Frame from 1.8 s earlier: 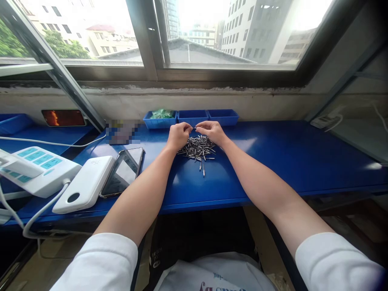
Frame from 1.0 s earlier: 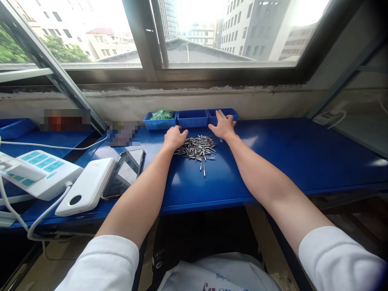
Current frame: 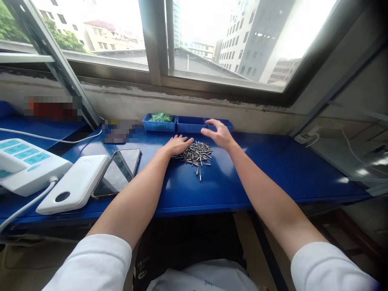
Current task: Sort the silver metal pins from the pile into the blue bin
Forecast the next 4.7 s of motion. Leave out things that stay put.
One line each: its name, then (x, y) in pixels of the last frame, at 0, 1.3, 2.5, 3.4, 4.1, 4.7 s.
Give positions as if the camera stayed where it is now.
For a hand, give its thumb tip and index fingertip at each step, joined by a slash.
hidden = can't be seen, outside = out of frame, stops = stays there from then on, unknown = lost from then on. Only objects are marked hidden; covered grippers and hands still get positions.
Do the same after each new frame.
silver metal pin: hidden hidden (196, 133) (199, 126) (219, 122) (219, 123)
left hand: (193, 139)/(187, 137) (190, 139)/(190, 141) (195, 138)/(196, 131) (188, 134)/(187, 130) (181, 138)/(181, 137) (174, 141)/(178, 137)
right hand: (202, 132)/(205, 123) (185, 153)/(191, 141) (197, 134)/(194, 130) (204, 129)/(202, 126) (211, 136)/(218, 124) (212, 135)/(217, 125)

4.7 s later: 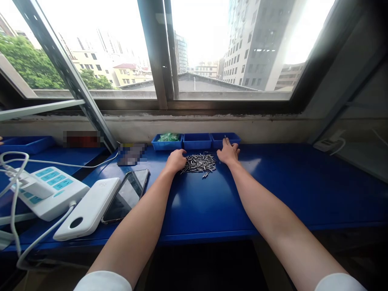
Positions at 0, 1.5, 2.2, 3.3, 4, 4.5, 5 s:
silver metal pin: (226, 137) hidden (215, 152) (203, 141) (222, 136) hidden hidden
left hand: (182, 158)/(186, 154) (183, 155)/(187, 154) (183, 154)/(187, 153) (192, 149)/(191, 140) (182, 154)/(183, 147) (197, 157)/(189, 151) (202, 161)/(198, 157)
right hand: (219, 149)/(224, 139) (213, 149)/(214, 159) (219, 154)/(219, 155) (207, 148)/(206, 145) (215, 153)/(221, 139) (209, 153)/(209, 151) (203, 157)/(202, 159)

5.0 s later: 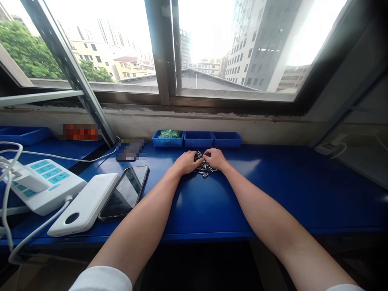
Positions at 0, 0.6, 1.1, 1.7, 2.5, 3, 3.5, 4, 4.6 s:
silver metal pin: hidden (200, 148) (198, 150) (199, 149) (222, 137) hidden hidden hidden hidden
left hand: (203, 160)/(198, 156) (199, 153)/(203, 147) (195, 150)/(198, 153) (193, 147)/(195, 148) (188, 155)/(189, 151) (194, 153)/(194, 152) (193, 153)/(193, 150) (197, 158)/(198, 155) (198, 157)/(198, 156)
right hand: (204, 156)/(203, 158) (198, 151)/(200, 146) (199, 151)/(201, 155) (203, 152)/(202, 151) (214, 153)/(220, 140) (214, 153)/(220, 140) (214, 146)/(219, 139) (203, 157)/(203, 158) (204, 153)/(203, 154)

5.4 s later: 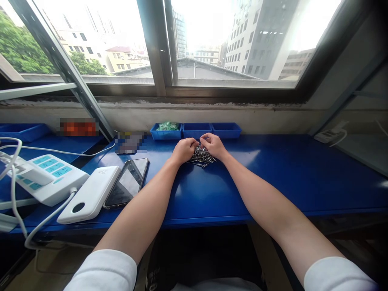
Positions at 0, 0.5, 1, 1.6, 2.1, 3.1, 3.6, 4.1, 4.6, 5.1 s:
left hand: (197, 143)/(198, 146) (197, 141)/(197, 146) (194, 142)/(197, 146) (195, 143)/(197, 146) (195, 143)/(197, 147) (190, 142)/(187, 140) (194, 144)/(190, 145) (199, 146)/(192, 145) (200, 151)/(195, 144) (200, 150)/(197, 148)
right hand: (199, 140)/(201, 141) (203, 142)/(203, 143) (201, 145)/(199, 146) (201, 146)/(199, 146) (201, 145)/(199, 146) (211, 142)/(210, 132) (214, 144)/(218, 130) (214, 143)/(221, 130) (202, 148)/(202, 147) (202, 147)/(201, 149)

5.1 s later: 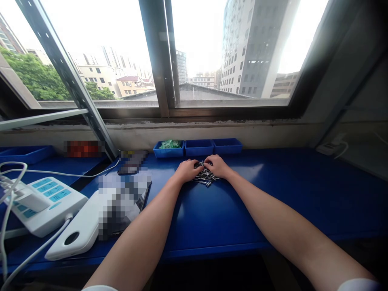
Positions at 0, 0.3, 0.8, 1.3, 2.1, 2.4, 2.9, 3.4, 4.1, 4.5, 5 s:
silver metal pin: hidden hidden (203, 157) (201, 157) (201, 157) (201, 155) (210, 144) (223, 142) hidden hidden hidden
left hand: (203, 167)/(200, 165) (202, 163)/(204, 158) (200, 159)/(202, 158) (199, 159)/(201, 159) (198, 159)/(200, 159) (197, 157)/(199, 155) (196, 158)/(195, 154) (199, 161)/(195, 159) (201, 163)/(197, 162) stops
right hand: (205, 164)/(205, 165) (203, 160)/(201, 162) (205, 159)/(204, 160) (205, 159)/(204, 157) (208, 157)/(203, 158) (209, 155)/(205, 155) (212, 158)/(212, 146) (219, 159)/(223, 145) (219, 159)/(223, 146) (218, 160)/(223, 146) (219, 158)/(228, 144)

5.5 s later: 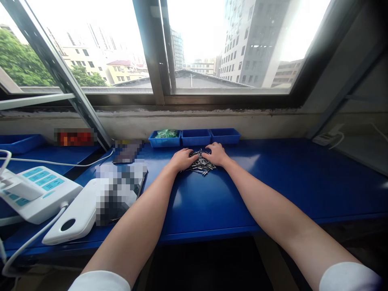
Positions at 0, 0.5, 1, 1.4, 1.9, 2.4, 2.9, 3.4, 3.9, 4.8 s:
left hand: (198, 155)/(194, 152) (199, 156)/(195, 153) (199, 155)/(195, 153) (201, 151)/(199, 144) (203, 149)/(201, 149) (196, 144)/(195, 148) (196, 143)/(194, 147) (195, 152)/(190, 151) (196, 154)/(192, 153) (197, 154)/(195, 151)
right hand: (203, 152)/(205, 149) (203, 154)/(204, 155) (202, 153)/(203, 155) (200, 144)/(202, 147) (201, 143)/(203, 147) (201, 143)/(201, 147) (205, 143)/(201, 144) (217, 146)/(220, 134) (217, 148)/(221, 134) (207, 151)/(208, 151)

